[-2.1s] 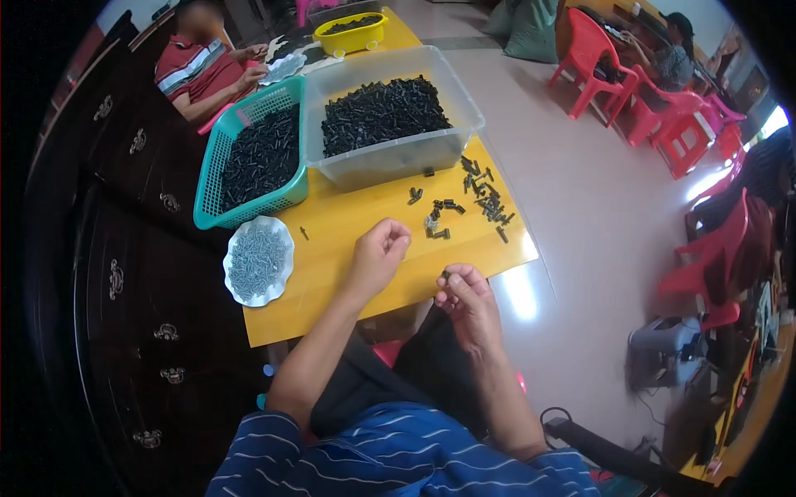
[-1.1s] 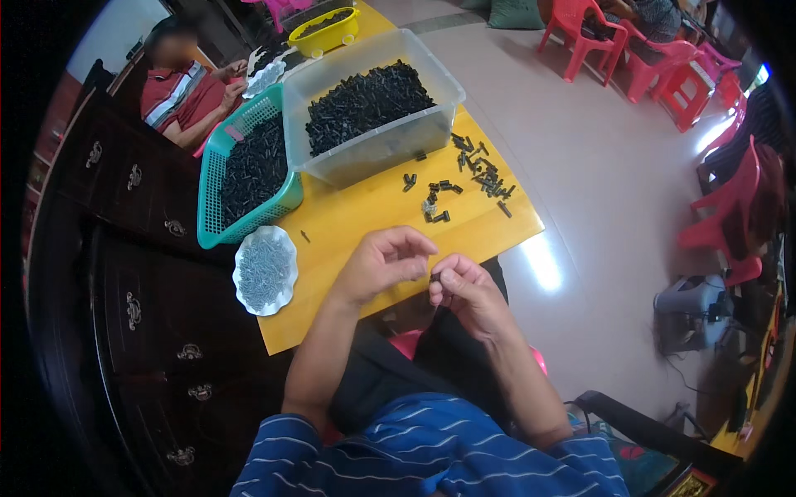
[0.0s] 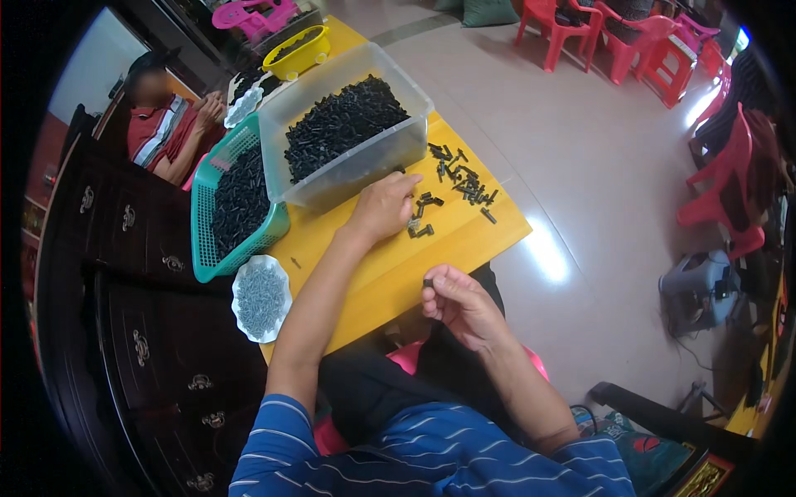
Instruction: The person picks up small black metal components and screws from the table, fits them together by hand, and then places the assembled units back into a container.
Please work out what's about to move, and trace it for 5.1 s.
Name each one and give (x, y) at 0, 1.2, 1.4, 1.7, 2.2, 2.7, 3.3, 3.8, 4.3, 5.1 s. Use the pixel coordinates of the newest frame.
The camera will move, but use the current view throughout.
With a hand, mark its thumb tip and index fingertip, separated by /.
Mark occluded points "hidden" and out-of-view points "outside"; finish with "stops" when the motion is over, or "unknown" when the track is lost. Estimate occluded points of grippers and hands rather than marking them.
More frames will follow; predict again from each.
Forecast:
black cylindrical sleeve: (428, 283) (411, 296) (411, 293) (408, 297) (409, 301) (410, 297) (412, 293) (417, 295) hidden hidden
left hand: (406, 193)/(418, 178) (395, 294)/(395, 285) (395, 292)/(396, 283) (391, 296)/(393, 286) (393, 299)/(389, 298) (400, 296)/(393, 300) (411, 300)/(402, 270) (414, 301)/(411, 275) (417, 301)/(416, 283) (411, 302)/(412, 288)
right hand: (439, 274)/(431, 276) (418, 292)/(416, 290) (417, 294)/(416, 289) (416, 299)/(414, 293) (417, 291)/(405, 304) (412, 293)/(406, 310) (421, 283)/(404, 294) (425, 281)/(406, 290) (424, 283)/(413, 293) (423, 289)/(422, 305)

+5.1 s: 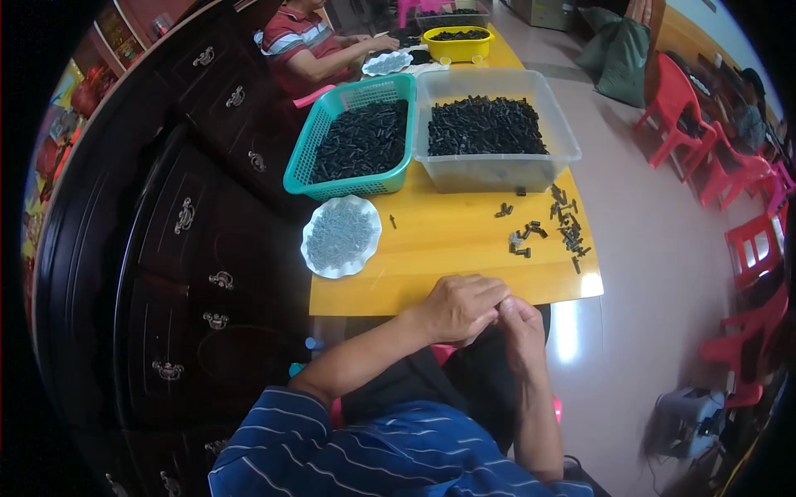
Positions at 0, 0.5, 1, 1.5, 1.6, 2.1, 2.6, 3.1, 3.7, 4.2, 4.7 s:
black cylindrical sleeve: (520, 252) (520, 252) (520, 252) (520, 252) (520, 252) (520, 253) (509, 276) hidden hidden (509, 299) (507, 300)
black cylindrical sleeve: (511, 248) (511, 248) (511, 248) (511, 248) (511, 248) (511, 248) (511, 248) (511, 248) (511, 248) (523, 249) (526, 234)
left hand: (495, 304)/(503, 292) (499, 310)/(507, 290) (385, 188)/(384, 174) (475, 251)/(478, 244) (490, 257)/(493, 249) (517, 257)/(518, 250) (501, 274)/(506, 269) (502, 291)/(515, 283) (506, 245)/(510, 237) stops
right hand: (506, 298)/(495, 312) (512, 294)/(494, 305) (477, 311)/(469, 323) (473, 314)/(470, 321) (472, 314)/(469, 319) (470, 318)/(470, 316) (505, 291)/(506, 289) (514, 290)/(506, 295) (520, 293)/(514, 295) (516, 295)/(509, 298) (513, 296)/(506, 298)

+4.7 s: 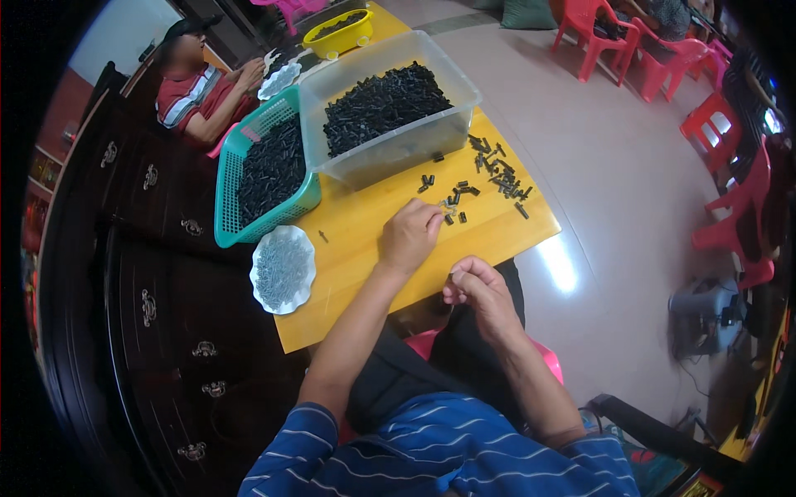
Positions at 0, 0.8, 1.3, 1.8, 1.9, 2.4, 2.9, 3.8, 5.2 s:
left hand: (439, 215)/(436, 210) (419, 260)/(420, 255) (416, 235)/(422, 224) (415, 201)/(418, 194) (419, 203)/(421, 199) (424, 206)/(427, 201) (414, 239)/(417, 236) (429, 271)/(434, 258) (443, 272)/(450, 256)

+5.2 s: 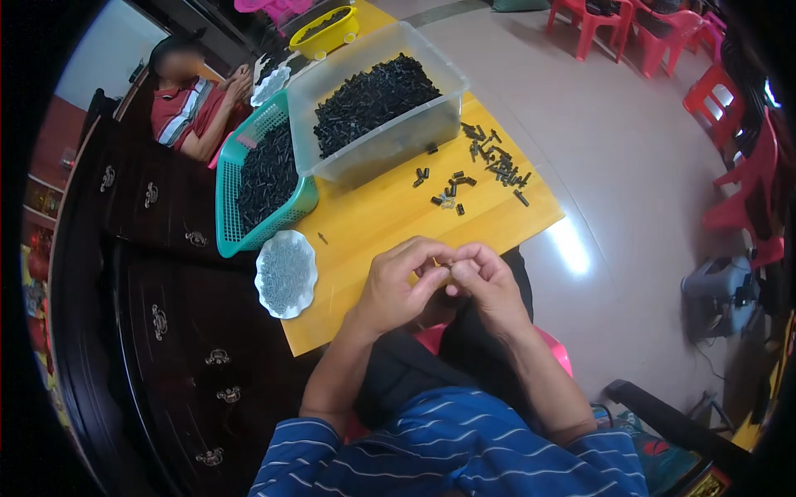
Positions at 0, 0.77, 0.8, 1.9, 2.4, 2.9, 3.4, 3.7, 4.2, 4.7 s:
black cylindrical sleeve: (449, 265) (463, 254) (462, 256) (441, 275) (435, 283) (434, 289) (434, 287) stops
thin black pin: hidden hidden hidden (407, 280) (422, 283) (427, 288) (429, 281) (430, 277) (437, 280) hidden
left hand: (443, 268)/(448, 252) (449, 177)/(450, 174) (448, 178)/(449, 175) (398, 276)/(402, 269) (413, 286)/(416, 277) (419, 288)/(420, 281) (422, 289)/(424, 279) (433, 301)/(426, 261) (440, 294)/(433, 276) (436, 288)/(432, 270)
right hand: (457, 261)/(453, 255) (475, 248)/(465, 247) (474, 249)/(463, 248) (449, 271)/(445, 267) (441, 284)/(440, 278) (438, 289)/(438, 286) (436, 290)/(429, 286) (438, 284)/(429, 283) (449, 273)/(433, 277) (448, 270)/(431, 275)

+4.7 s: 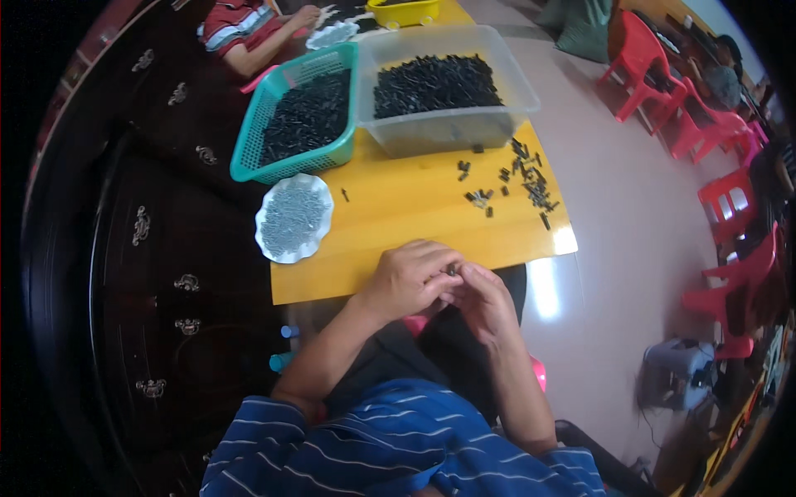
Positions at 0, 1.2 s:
left hand: (454, 276)/(457, 257) (365, 210)/(365, 195)
right hand: (468, 263)/(449, 263) (462, 415)/(426, 409)

